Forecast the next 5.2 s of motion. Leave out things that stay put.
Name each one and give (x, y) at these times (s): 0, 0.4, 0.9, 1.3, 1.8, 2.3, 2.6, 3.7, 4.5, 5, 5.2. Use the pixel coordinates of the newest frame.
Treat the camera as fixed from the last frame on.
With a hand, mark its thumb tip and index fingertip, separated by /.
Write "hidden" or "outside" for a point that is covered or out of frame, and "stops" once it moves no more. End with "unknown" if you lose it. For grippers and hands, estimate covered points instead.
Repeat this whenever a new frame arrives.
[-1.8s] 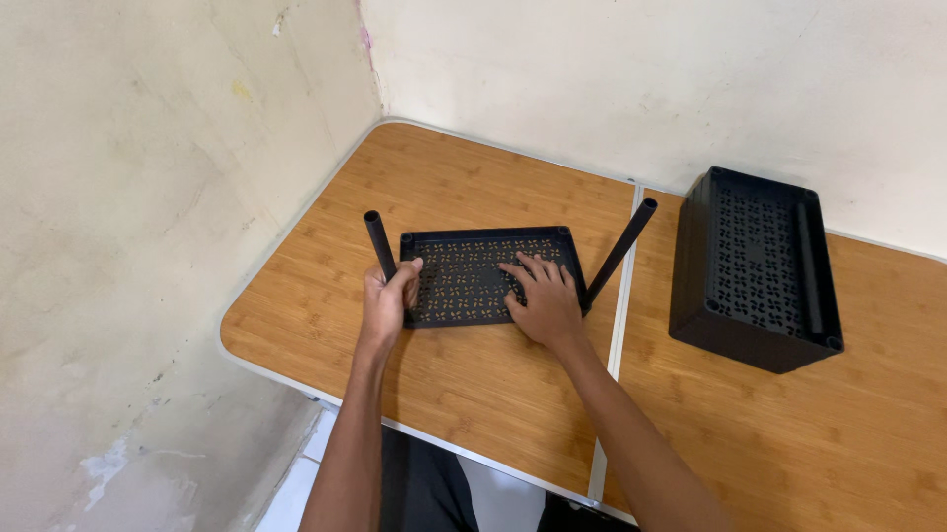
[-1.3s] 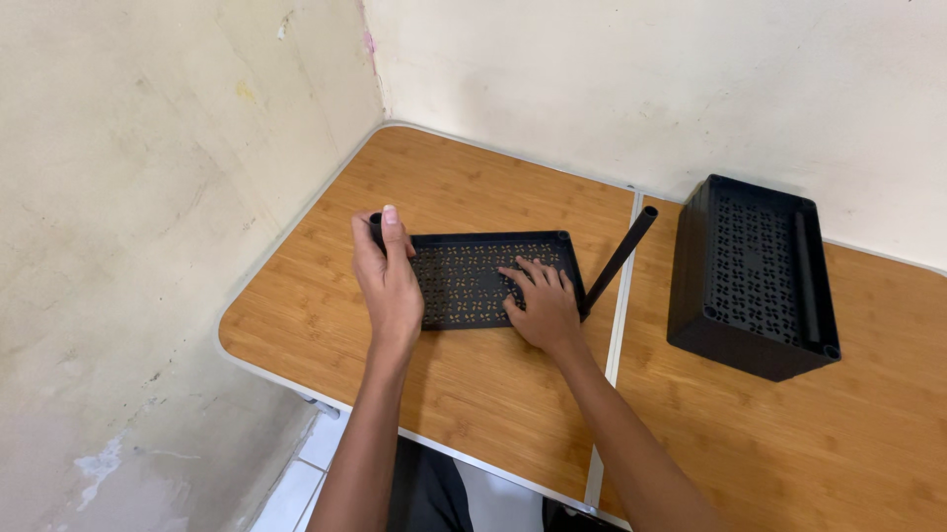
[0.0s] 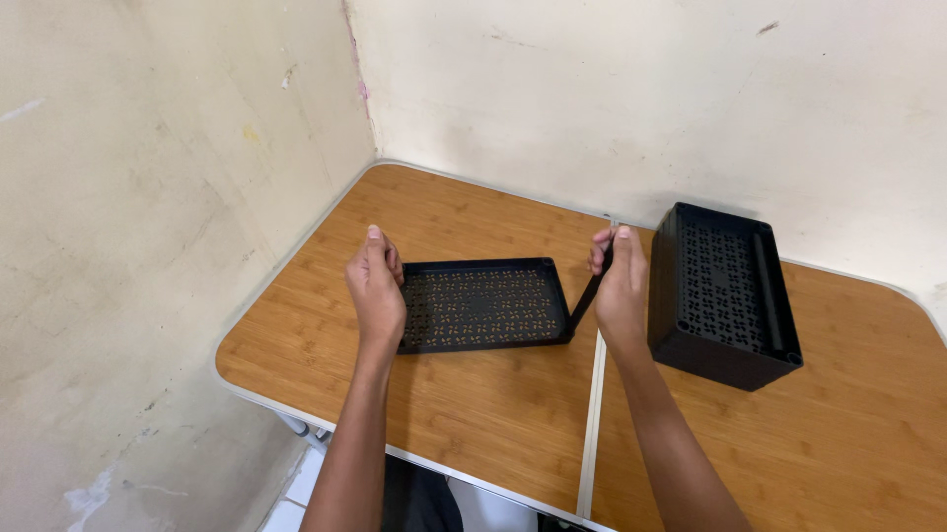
left hand: (371, 225)/(390, 265) (375, 224)/(378, 268) (379, 233)/(394, 251) (378, 234)/(387, 273) (379, 229)/(387, 272) (376, 229)/(387, 271) (373, 228)/(385, 270) (375, 228)/(388, 269) (380, 238)/(392, 275) (389, 234)/(390, 271) (390, 248)/(397, 280)
right hand: (627, 224)/(596, 240) (620, 226)/(620, 261) (619, 215)/(619, 255) (611, 218)/(616, 258) (632, 224)/(603, 250) (623, 216)/(608, 257) (622, 213)/(624, 259) (479, 324)/(480, 301) stops

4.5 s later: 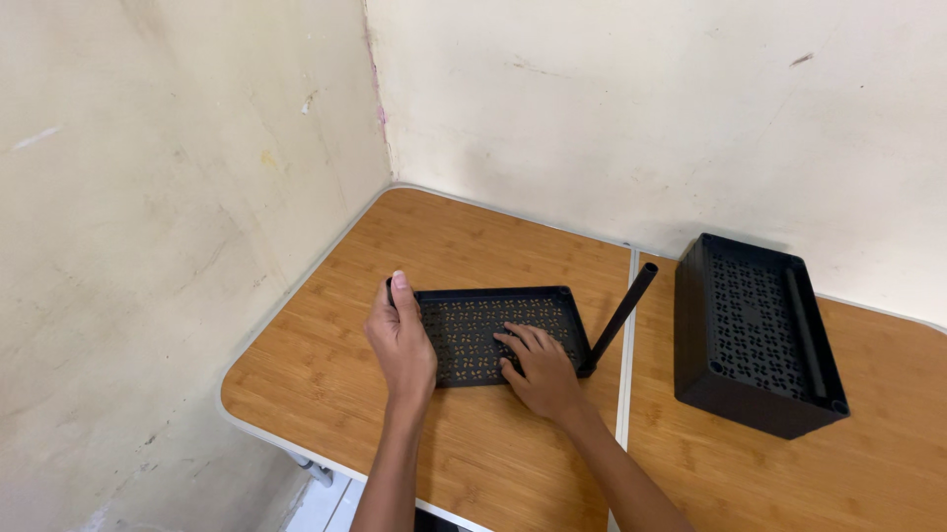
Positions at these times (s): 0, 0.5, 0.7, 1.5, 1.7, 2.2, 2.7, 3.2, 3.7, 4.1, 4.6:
left hand: (399, 275)/(411, 313) (409, 271)/(408, 310) (410, 285)/(416, 318) (422, 299)/(414, 340) (424, 300)/(413, 341) (410, 269)/(412, 308) (413, 283)/(412, 316) (419, 293)/(407, 335) (421, 306)/(406, 347) (417, 310)/(420, 350) (415, 323)/(424, 340)

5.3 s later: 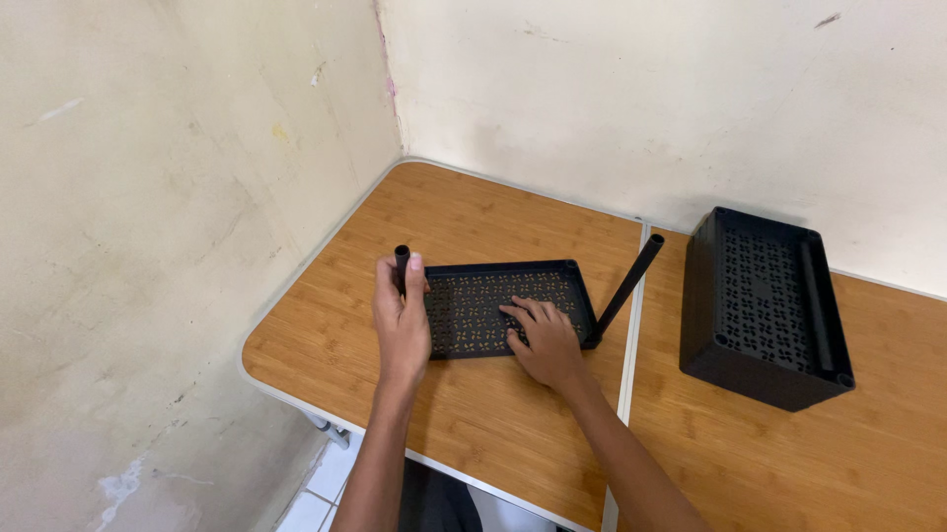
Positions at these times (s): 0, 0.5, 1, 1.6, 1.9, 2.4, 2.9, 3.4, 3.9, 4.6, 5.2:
left hand: (414, 261)/(419, 280) (401, 238)/(409, 276) (404, 238)/(419, 276) (395, 241)/(415, 280) (394, 240)/(412, 282) (399, 238)/(412, 266) (402, 236)/(402, 276) (403, 247)/(424, 278) (394, 235)/(399, 274) stops

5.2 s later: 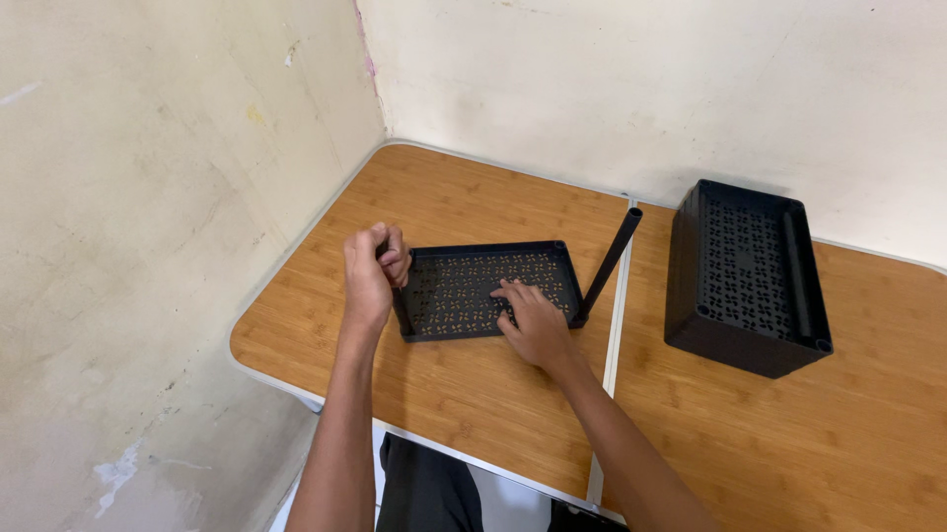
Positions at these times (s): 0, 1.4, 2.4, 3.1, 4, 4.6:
left hand: (370, 221)/(380, 262) (372, 224)/(377, 272) (379, 222)/(401, 255) (385, 221)/(407, 251) (376, 218)/(379, 261) (372, 210)/(375, 216)

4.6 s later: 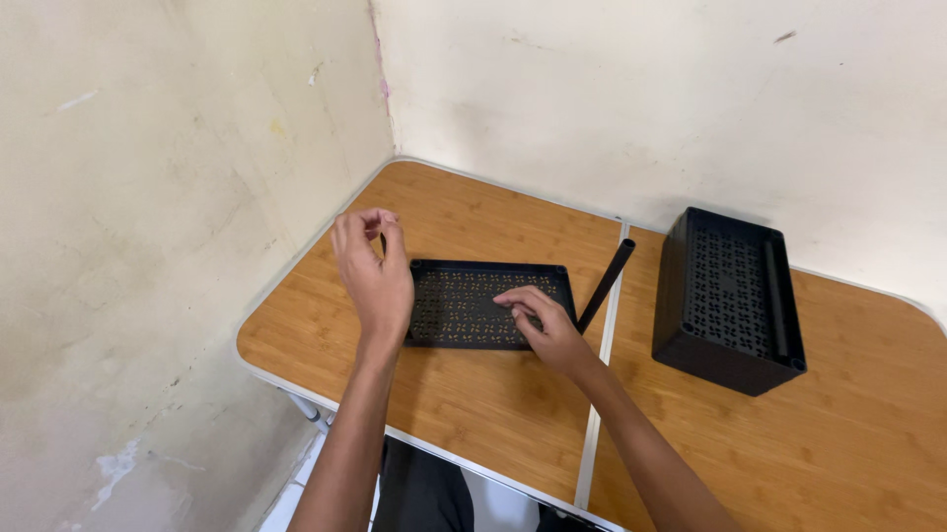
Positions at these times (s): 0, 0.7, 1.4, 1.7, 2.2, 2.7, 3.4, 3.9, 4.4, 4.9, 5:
black plastic tube: (391, 285) (391, 285) (391, 285) (391, 285) (391, 285) (391, 285) (391, 285) (391, 285) (381, 267) (416, 225) (432, 207)
black plastic tube: (605, 285) (605, 285) (605, 285) (605, 285) (605, 285) (605, 285) (605, 285) (605, 285) (583, 314) (564, 340) (543, 333)
black plastic tube: hidden hidden hidden hidden (706, 219) (667, 154) (510, 181) (479, 290) (493, 290) (488, 273) (489, 275)
left hand: (390, 219)/(391, 225) (664, 259)/(688, 232) (661, 285)/(667, 263) (655, 286)/(657, 265) (676, 262)/(679, 241) (682, 196)/(680, 171) (527, 209)/(531, 207) (460, 316)/(455, 300) (465, 318)/(464, 295) (474, 312)/(464, 288) (478, 311)/(469, 294)
right hand: (516, 315)/(499, 303) (688, 279)/(690, 268) (677, 289)/(694, 277) (674, 289)/(692, 287) (702, 254)/(702, 251) (680, 219)/(679, 192) (626, 242)/(564, 244) (547, 293)/(535, 279) (559, 311)/(535, 295) (573, 308)/(567, 305) (579, 310)/(571, 304)

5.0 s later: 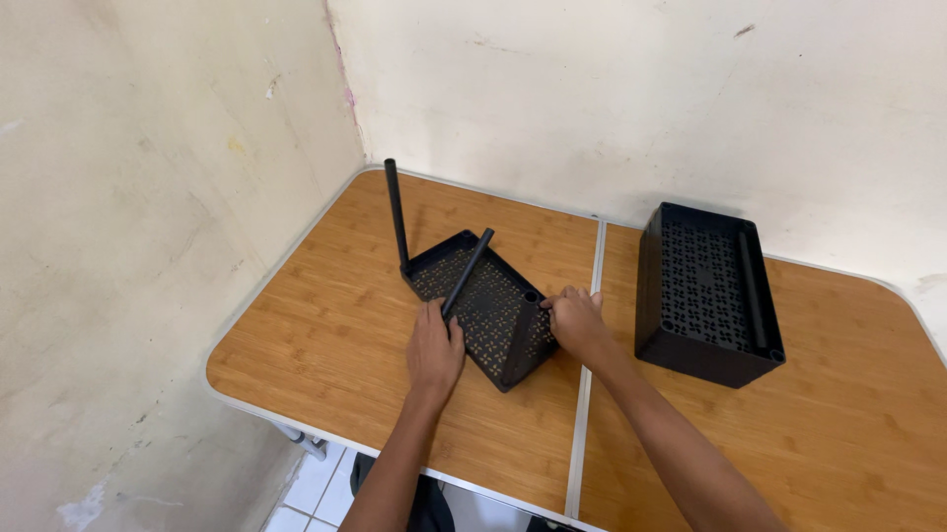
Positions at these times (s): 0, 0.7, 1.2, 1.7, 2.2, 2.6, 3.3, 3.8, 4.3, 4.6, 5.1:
black perforated plastic tray: (482, 307) (488, 283) (489, 310) (501, 320) (505, 316) (505, 309) (522, 301) (522, 291) stops
black plastic tube: (398, 216) (463, 165) (505, 186) (560, 204) (574, 204) (582, 203) (604, 202) stops
black plastic tube: (519, 338) (428, 284) (391, 275) (402, 258) (409, 240) (417, 225) (439, 218) (441, 203) stops
black plastic tube: (462, 282) (417, 271) (384, 272) (395, 266) (402, 264) (411, 265) (426, 265) (417, 252) (442, 263) (437, 276) (438, 276)
left hand: (453, 320)/(443, 303) (440, 308)/(427, 299) (406, 305)/(395, 296) (414, 321)/(394, 289) (420, 308)/(401, 281) (425, 305)/(410, 286) (434, 292)/(437, 299) (449, 288)/(443, 276) (458, 296)/(448, 290) (456, 305)/(444, 301) (458, 286)/(449, 286)
right hand: (556, 310)/(549, 305) (536, 329)/(529, 322) (497, 375)/(503, 355) (477, 384)/(488, 366) (536, 351)/(539, 325) (531, 347)/(537, 338) (513, 347)/(518, 325) (508, 334)/(515, 314) stops

